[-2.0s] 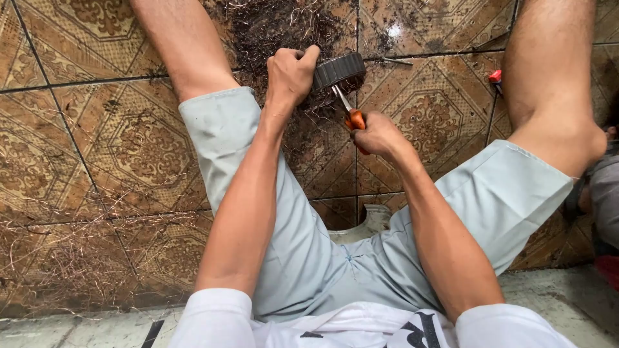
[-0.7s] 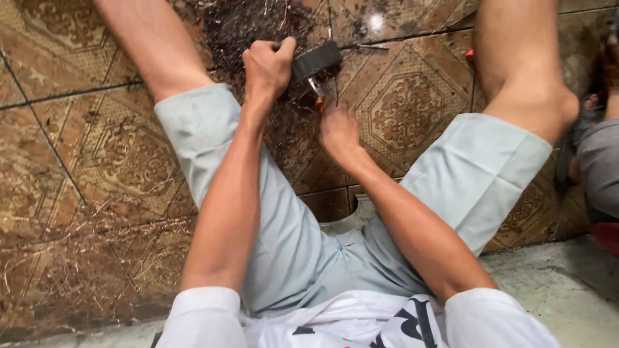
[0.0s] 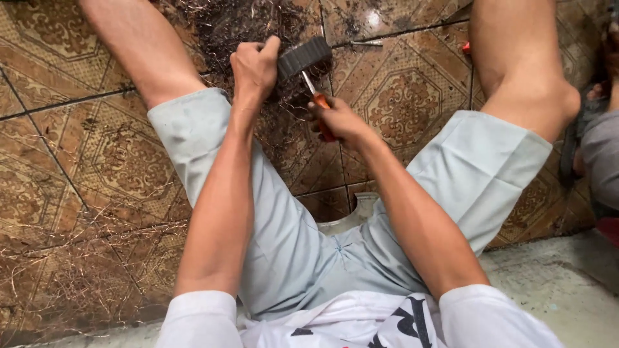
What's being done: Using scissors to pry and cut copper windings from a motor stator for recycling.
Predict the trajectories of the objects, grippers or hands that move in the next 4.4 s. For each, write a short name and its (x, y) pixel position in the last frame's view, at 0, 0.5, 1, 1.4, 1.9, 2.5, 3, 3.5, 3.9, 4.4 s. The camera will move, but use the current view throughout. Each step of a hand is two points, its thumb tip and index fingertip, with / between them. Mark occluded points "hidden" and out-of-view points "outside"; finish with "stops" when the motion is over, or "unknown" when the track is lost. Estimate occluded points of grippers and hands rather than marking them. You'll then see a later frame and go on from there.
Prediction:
orange-handled needle-nose pliers: (319, 102) (314, 98) (314, 99) (321, 105) (315, 107) (304, 110) (325, 113) (322, 115) (303, 124) (348, 186)
right hand: (310, 104)/(309, 103) (325, 115)/(326, 91) (323, 112)/(325, 92) (311, 102)/(315, 104) (311, 101)/(306, 108) (314, 119)/(312, 125) (316, 117)/(316, 119) (313, 117)/(317, 124) (308, 139)/(306, 139) (340, 200)/(344, 193)

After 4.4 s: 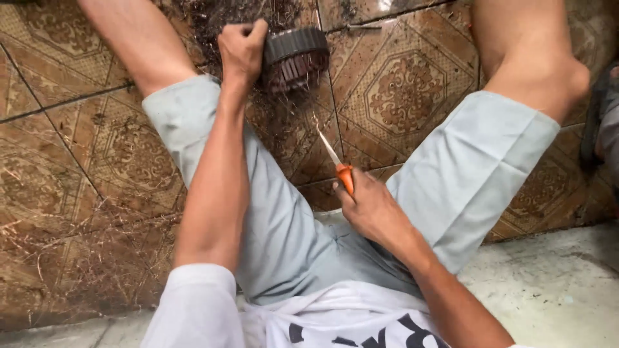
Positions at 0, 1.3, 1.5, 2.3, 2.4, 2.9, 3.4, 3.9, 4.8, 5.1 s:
dark ribbed motor stator: (294, 55) (297, 58) (304, 59) (311, 67) (310, 64) (301, 55) (314, 73) (310, 44) (304, 56) (300, 49)
orange-handled needle-nose pliers: (343, 172) (333, 108) (326, 106) (325, 119) (326, 117) (324, 112) (318, 112) (338, 101) (311, 125) (354, 145)
left hand: (261, 24)/(262, 44) (318, 38)/(285, 37) (323, 39)/(286, 24) (331, 52)/(294, 51) (330, 48)/(294, 56) (306, 39)/(281, 50) (323, 54)/(298, 69) (318, 29)/(290, 41) (313, 44)/(287, 54) (304, 24)/(280, 42)
right hand: (335, 186)/(340, 179) (325, 108)/(328, 114) (323, 115)/(321, 122) (320, 113)/(317, 115) (322, 113)/(320, 118) (312, 108)/(312, 116) outside (327, 93)/(325, 99) (302, 143)/(313, 135) (351, 160)/(360, 143)

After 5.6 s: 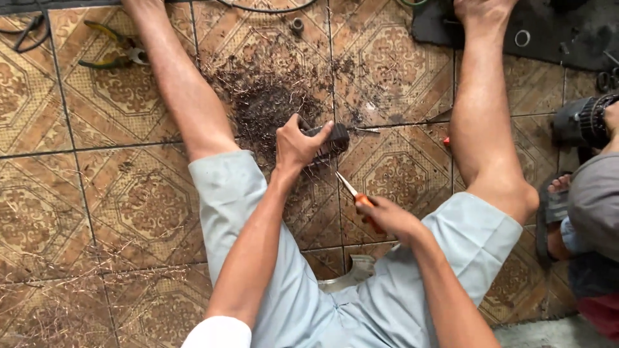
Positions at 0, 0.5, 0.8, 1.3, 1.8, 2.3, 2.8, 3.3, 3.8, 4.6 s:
dark ribbed motor stator: (326, 141) (325, 138) (327, 143) (326, 144) (322, 140) (323, 143) (321, 141) (313, 137) (308, 135) (322, 138)
orange-handled needle-nose pliers: (362, 201) (347, 177) (332, 183) (337, 187) (338, 185) (332, 179) (328, 173) (344, 190) (355, 181) (347, 173)
left hand: (330, 128)/(309, 134) (331, 125)/(309, 132) (342, 134)/(314, 132) (338, 137)/(309, 134) (331, 134)/(304, 137) (337, 138)/(309, 138) (327, 127)/(307, 134) (311, 117)/(297, 128) (314, 117)/(299, 127) (330, 128)/(311, 131)
right hand: (358, 204)/(356, 211) (343, 180)/(343, 184) (328, 194)/(332, 196) (332, 180)/(330, 186) (325, 177)/(331, 189) (328, 189)/(337, 175) (326, 190)/(332, 172) (339, 195)/(340, 195) (349, 192)/(359, 198) (341, 166)/(345, 174)

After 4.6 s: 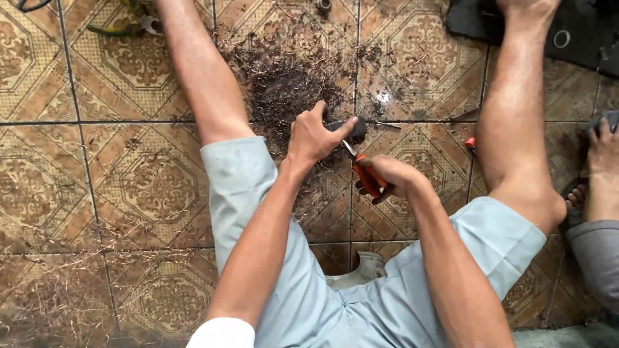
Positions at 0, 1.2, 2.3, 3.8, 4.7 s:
orange-handled needle-nose pliers: (362, 168) hidden (395, 208) (354, 181) (345, 173)
right hand: (357, 160)/(360, 168) (330, 185)/(331, 177) (398, 210)/(393, 223) (357, 176)/(351, 184) (337, 185)/(348, 180)

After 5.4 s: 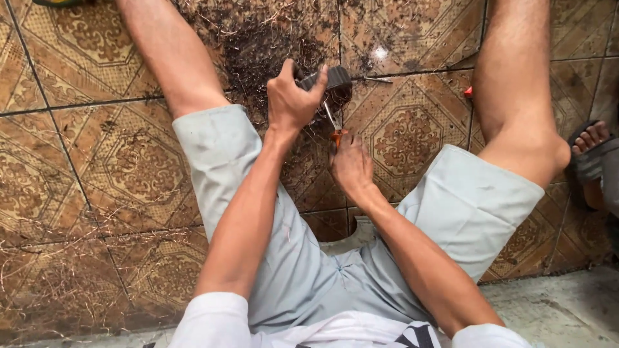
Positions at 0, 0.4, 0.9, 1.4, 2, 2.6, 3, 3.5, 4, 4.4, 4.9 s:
orange-handled needle-nose pliers: (339, 134) (341, 138) (330, 131) (337, 127) (357, 138) (326, 150) (360, 142) (345, 137) (338, 128) (342, 135) (331, 128)
left hand: (323, 71)/(307, 82) (335, 83)/(313, 87) (337, 83)/(314, 85) (329, 79)/(309, 84) (336, 84)/(313, 87) (329, 75)/(310, 83) (327, 76)/(307, 83) (320, 70)/(304, 81) (326, 73)/(306, 72) (331, 81)/(313, 85) (333, 81)/(311, 83)
right hand: (330, 153)/(342, 140) (349, 128)/(335, 132) (333, 143)/(337, 137) (342, 130)/(335, 136) (357, 131)/(353, 141) (324, 144)/(328, 165) (361, 135)/(357, 151) (348, 127)/(340, 142) (344, 151)/(345, 141) (348, 124)/(336, 132) (326, 132)/(333, 139)

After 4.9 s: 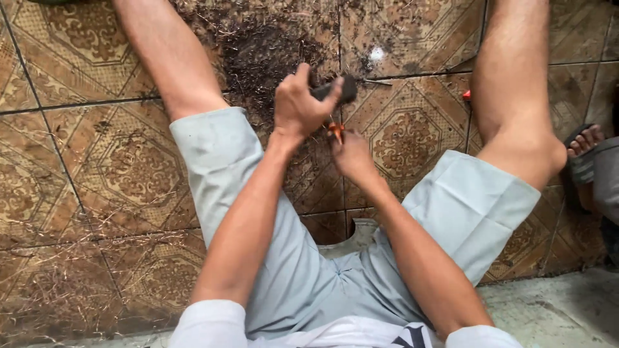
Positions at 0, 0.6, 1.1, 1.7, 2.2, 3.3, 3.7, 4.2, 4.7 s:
dark ribbed motor stator: (332, 91) (329, 87) (334, 92) (325, 80) (323, 86) (301, 80) (296, 79) (305, 87) (296, 112)
orange-handled needle-nose pliers: (336, 130) (348, 135) (320, 134) (363, 191) (339, 127) (364, 206) (339, 147) (331, 126) (331, 164)
left hand: (341, 84)/(318, 86) (331, 77)/(311, 83) (341, 83)/(317, 81) (323, 64)/(301, 75) (328, 72)/(312, 58) (323, 69)/(294, 73) (323, 75)/(309, 70) (330, 78)/(306, 86) (323, 86)/(302, 98)
right hand: (331, 134)/(337, 141) (352, 122)/(339, 131) (314, 152)/(314, 160) (363, 201)/(353, 202) (341, 114)/(329, 130) (361, 210)/(369, 225) (336, 153)/(349, 165) (327, 136)/(338, 148) (330, 161)/(329, 175)

